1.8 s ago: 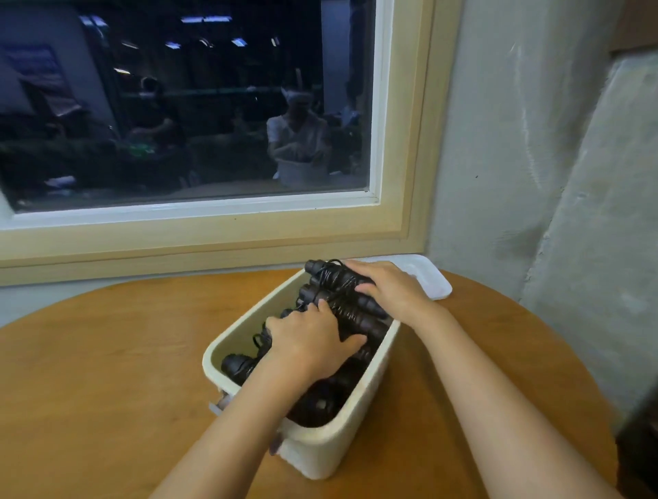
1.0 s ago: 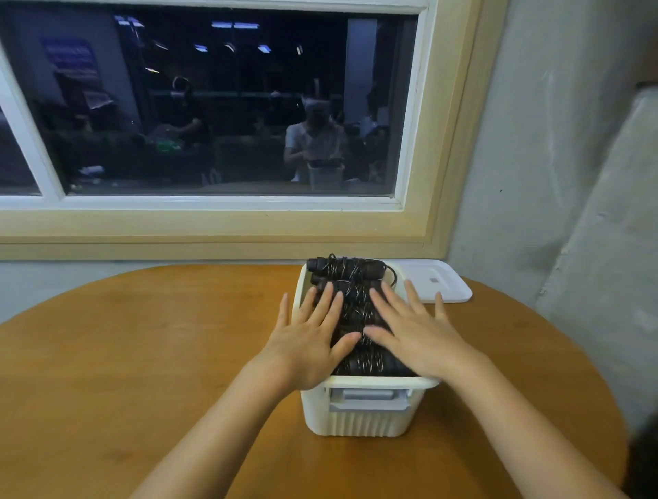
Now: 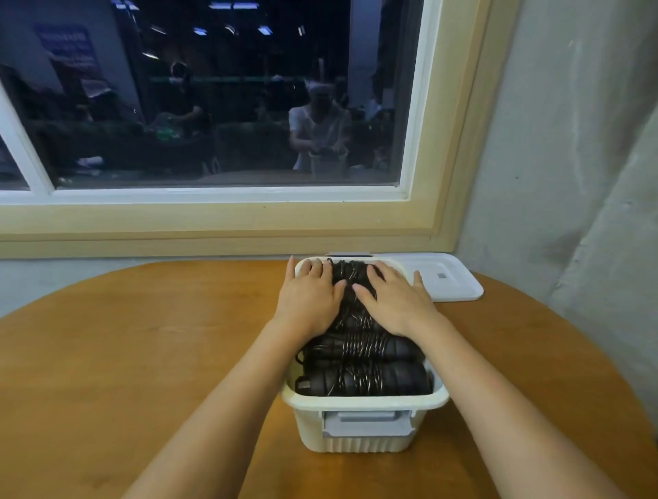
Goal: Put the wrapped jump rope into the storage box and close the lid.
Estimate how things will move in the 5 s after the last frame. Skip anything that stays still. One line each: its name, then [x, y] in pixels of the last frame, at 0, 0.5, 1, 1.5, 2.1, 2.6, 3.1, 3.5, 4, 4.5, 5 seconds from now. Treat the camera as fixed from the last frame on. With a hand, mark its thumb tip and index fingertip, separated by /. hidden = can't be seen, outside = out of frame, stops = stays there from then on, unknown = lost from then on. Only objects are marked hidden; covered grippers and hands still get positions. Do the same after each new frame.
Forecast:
white plastic storage box: [360, 386] [360, 386] [338, 358] [324, 360] stops
white lid with gray handle: [430, 277] [430, 277] [430, 277] [430, 277] [429, 207] [327, 244] [324, 288] [322, 285] stops
wrapped black jump rope: [350, 272] [334, 262] [334, 262] [334, 262] [334, 262] hidden hidden hidden hidden hidden hidden
left hand: [342, 277]/[326, 255] [343, 286]/[321, 262] [327, 296]/[307, 268] [302, 280]/[290, 256] [311, 273]/[292, 251] [262, 256]/[260, 228] [249, 303]/[246, 275] [260, 302]/[258, 274] [292, 334]/[297, 303] [293, 354]/[297, 321] [308, 380]/[299, 335]
right hand: [356, 283]/[369, 263] [364, 285]/[370, 264] [345, 296]/[356, 264] [392, 309]/[395, 290] [474, 182]/[474, 188] [363, 188]/[390, 176] [327, 266]/[348, 238] [341, 292]/[355, 264] [352, 329]/[349, 313] [360, 346]/[355, 322] [343, 382]/[354, 325]

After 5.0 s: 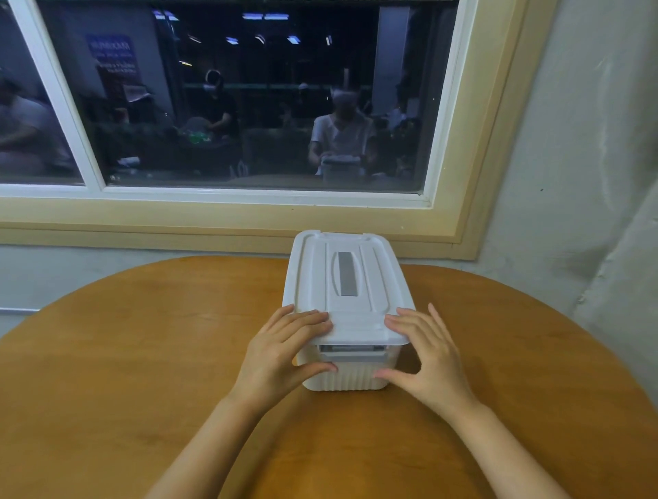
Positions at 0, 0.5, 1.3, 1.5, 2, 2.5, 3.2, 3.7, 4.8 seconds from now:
white plastic storage box: [347, 362] [335, 359] [345, 344] [345, 347] [338, 354] [347, 352] [347, 360] stops
white lid with gray handle: [347, 282] [345, 282] [349, 281] [348, 281] [335, 283] [333, 278] [342, 284] [343, 287] [346, 289]
left hand: [339, 362]/[331, 322] [307, 331]/[307, 302] [306, 280]/[272, 232] [339, 276]/[323, 251] [336, 308]/[331, 274] [351, 346]/[355, 316] [307, 343]/[317, 311] [329, 370]/[321, 318] [331, 352]/[323, 321]
right hand: [370, 365]/[381, 317] [365, 338]/[365, 325] [406, 292]/[435, 279] [409, 290]/[437, 282] [397, 350]/[401, 326] [413, 348]/[408, 317] [405, 339]/[398, 306] [395, 350]/[393, 316] [380, 363]/[393, 320]

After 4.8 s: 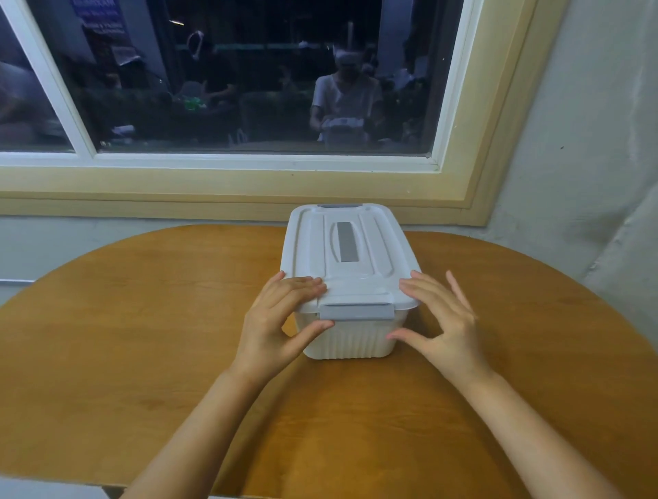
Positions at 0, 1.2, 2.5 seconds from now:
white lid with gray handle: [349, 252] [352, 263] [357, 267]
left hand: [332, 317]/[324, 286] [365, 246]/[372, 228] [340, 267]/[330, 243]
right hand: [384, 328]/[398, 285] [419, 249]/[433, 233] [367, 261]/[370, 241]

